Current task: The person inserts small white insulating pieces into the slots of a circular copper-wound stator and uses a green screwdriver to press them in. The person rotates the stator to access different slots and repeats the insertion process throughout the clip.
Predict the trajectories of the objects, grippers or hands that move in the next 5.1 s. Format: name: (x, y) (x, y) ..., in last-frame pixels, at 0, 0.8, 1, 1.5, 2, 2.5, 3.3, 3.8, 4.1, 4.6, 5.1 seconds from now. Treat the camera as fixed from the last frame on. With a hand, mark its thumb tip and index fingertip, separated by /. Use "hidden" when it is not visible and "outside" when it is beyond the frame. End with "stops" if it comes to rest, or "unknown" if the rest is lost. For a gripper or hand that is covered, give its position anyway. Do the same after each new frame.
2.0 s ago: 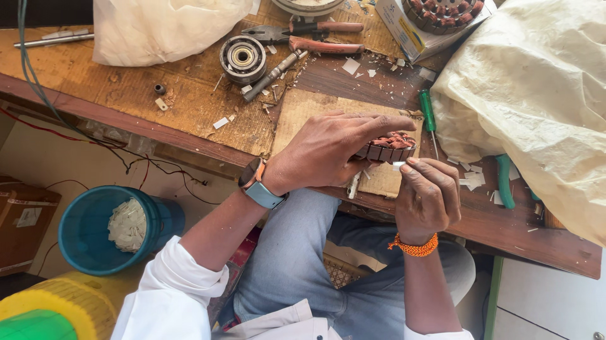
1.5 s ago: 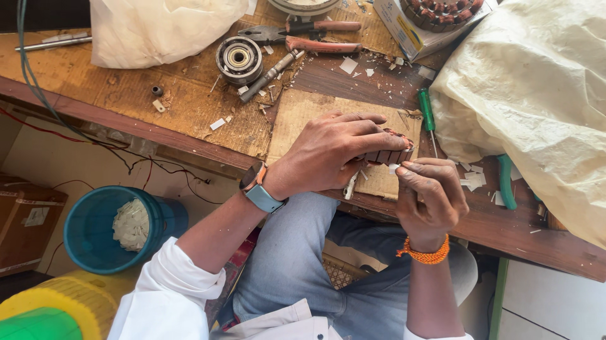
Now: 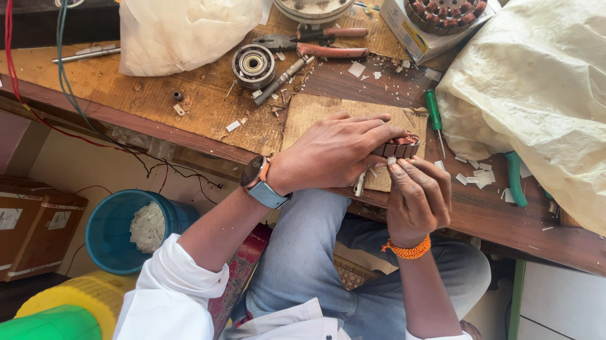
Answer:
copper-wound stator: (386, 145) (369, 152) (372, 147) (376, 140) (377, 131) (380, 124) (400, 109) (407, 104) (380, 113) (364, 104) (372, 99)
green screwdriver: (434, 114) (434, 114) (434, 114) (434, 114) (434, 114) (434, 114) (434, 114) (434, 114) (434, 114) (438, 95) (499, 150)
small white insulating piece: (392, 161) (375, 166) (373, 163) (377, 157) (379, 150) hidden hidden hidden hidden hidden hidden
left hand: (382, 166)/(403, 130) (375, 177)/(385, 121) (371, 173)/(371, 124) (375, 163)/(373, 123) (379, 156)/(372, 120) (388, 141)/(374, 116) (405, 126)/(404, 98) (410, 121)/(405, 95) (379, 144)/(375, 106) (362, 132)/(366, 105) (375, 129)/(376, 93)
right hand: (392, 163)/(394, 164) (371, 169)/(390, 137) (372, 171)/(388, 138) (376, 159)/(393, 129) (378, 151)/(393, 123) (387, 140)/(398, 118) (406, 125)/(422, 98) (418, 124)/(428, 97) (431, 107)/(440, 87) (427, 84)/(437, 57) (471, 106)/(487, 92)

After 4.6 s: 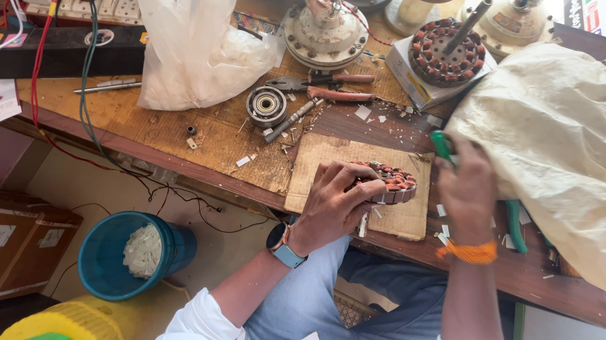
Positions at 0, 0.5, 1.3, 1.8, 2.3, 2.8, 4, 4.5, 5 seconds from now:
copper-wound stator: (382, 182) (389, 177) (384, 180) (379, 185) (385, 197) (402, 206) (419, 212) (424, 212) (405, 235)
green screwdriver: (442, 148) (505, 212) (448, 216) (457, 202) (483, 227) (472, 249) (468, 252) (462, 261) (477, 220)
left hand: (378, 207)/(385, 186) (391, 205)/(393, 173) (385, 207)/(392, 171) (381, 215)/(394, 181) (386, 227)/(408, 196) (406, 234)/(429, 202) (428, 233)/(435, 208) (435, 234)/(441, 209) (400, 271)/(424, 209)
right hand: (438, 155)/(448, 131) (488, 202)/(501, 184) (430, 206)/(454, 185) (440, 199)/(447, 179) (475, 237)/(477, 218) (474, 255)/(484, 242) (466, 252)/(465, 240) (463, 260)/(463, 246) (480, 234)/(468, 225)

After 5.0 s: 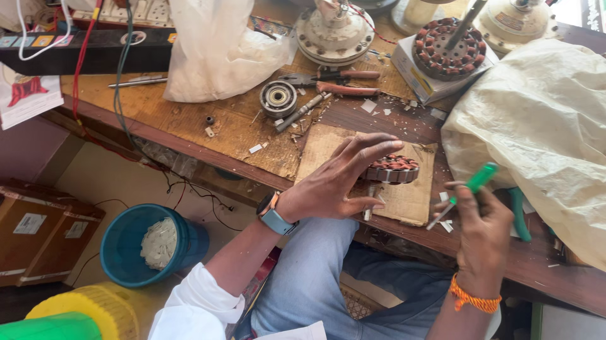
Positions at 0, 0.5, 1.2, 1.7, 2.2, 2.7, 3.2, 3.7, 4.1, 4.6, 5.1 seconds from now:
copper-wound stator: (384, 170) (380, 169) (387, 167) (377, 178) (391, 159) (380, 158) (374, 165) (369, 158) (378, 157) (371, 156) (367, 156)
green screwdriver: (469, 190) (398, 149) (398, 149) (398, 149) (398, 149) (398, 149) (398, 149) (417, 188) (407, 215) (405, 213) (408, 209)
left hand: (382, 207)/(397, 140) (371, 188)/(381, 139) (381, 180)/(397, 157) (375, 192)/(397, 164) (383, 170)/(402, 148) (373, 171)/(392, 151) (373, 184)/(389, 156) (363, 176)/(380, 148) (370, 176)/(386, 150) (363, 176)/(385, 145) (357, 175)/(381, 146)
right hand: (461, 185)/(452, 183) (440, 189)/(438, 181) (449, 195)/(446, 191) (388, 202)/(390, 191) (403, 183)/(393, 182) (427, 169)/(418, 160) (415, 178)/(402, 155) (419, 192)/(415, 169) (405, 213)/(405, 192) (404, 208)/(400, 190) (404, 202)/(400, 187)

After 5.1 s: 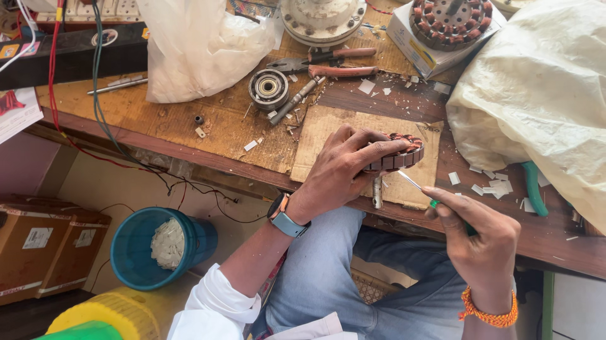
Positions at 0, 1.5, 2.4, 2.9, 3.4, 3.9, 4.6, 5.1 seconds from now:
copper-wound stator: (390, 153) (400, 150) (399, 151) (401, 157) (408, 161) (400, 155) (398, 159) (384, 158)
green screwdriver: (435, 203) (430, 205) (442, 184) (456, 173) (448, 157) (419, 128) stops
left hand: (379, 174)/(407, 142) (391, 165)/(422, 137) (384, 167)/(422, 138) (395, 178)/(431, 149) (413, 194)/(436, 134) (399, 179)/(418, 140) (406, 199)/(420, 141) (382, 173)/(387, 149)
right hand: (435, 201)/(430, 185) (436, 194)/(425, 182) (437, 178)/(432, 166) (455, 178)/(445, 167) (457, 162)/(454, 145) (416, 175)/(424, 134) (473, 193)/(478, 182) (462, 206)/(469, 195)

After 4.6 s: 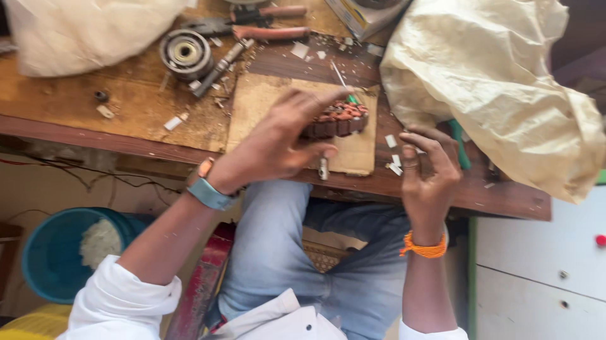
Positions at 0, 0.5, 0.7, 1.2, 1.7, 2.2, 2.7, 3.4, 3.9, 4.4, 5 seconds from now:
copper-wound stator: (331, 120) (317, 119) (331, 107) (331, 107) (331, 107) (331, 107) (331, 107) (331, 107) (331, 107) (331, 107) (332, 115)
small white insulating piece: hidden hidden (411, 146) (434, 145) (405, 165) (373, 187) (355, 186) (344, 204) (334, 188) (368, 158) (353, 131)
left hand: (337, 156)/(345, 92) (308, 128)/(311, 101) (335, 167)/(350, 146) (407, 279)/(443, 260) unknown
right hand: (400, 143)/(403, 132) (393, 160)/(398, 148) (418, 151)/(421, 143) (440, 148)/(443, 146) (419, 164)/(424, 155) (371, 192)/(374, 181) (355, 183)/(358, 181) (355, 197)/(379, 153) (336, 192)/(343, 179) (371, 154)/(381, 152) (356, 128)/(360, 130)

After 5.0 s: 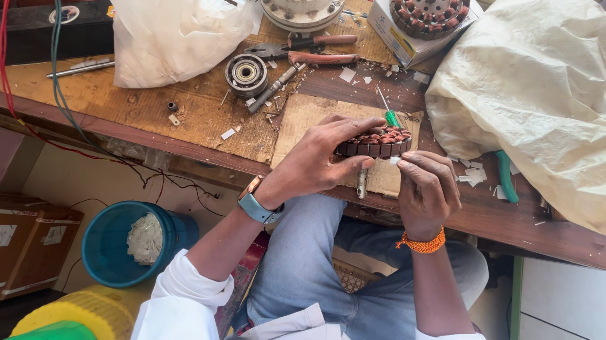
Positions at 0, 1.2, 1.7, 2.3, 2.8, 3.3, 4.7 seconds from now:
copper-wound stator: (374, 143) (387, 140) (387, 144) (386, 142) (383, 134) (376, 134) (372, 129)
small white insulating piece: (395, 161) (395, 158) (392, 162) (396, 158) (391, 143) hidden hidden
left hand: (371, 167)/(381, 118) (385, 163)/(394, 130) (384, 165)/(395, 130) (389, 165)/(392, 124) (387, 152)/(377, 124) (362, 158)/(368, 114) (384, 210)/(389, 184)
right hand: (399, 158)/(403, 161) (395, 160)/(397, 159) (398, 166)/(399, 165) (389, 157)/(405, 128) (390, 146)/(399, 123) (467, 174)/(465, 168) (406, 203)/(411, 196)

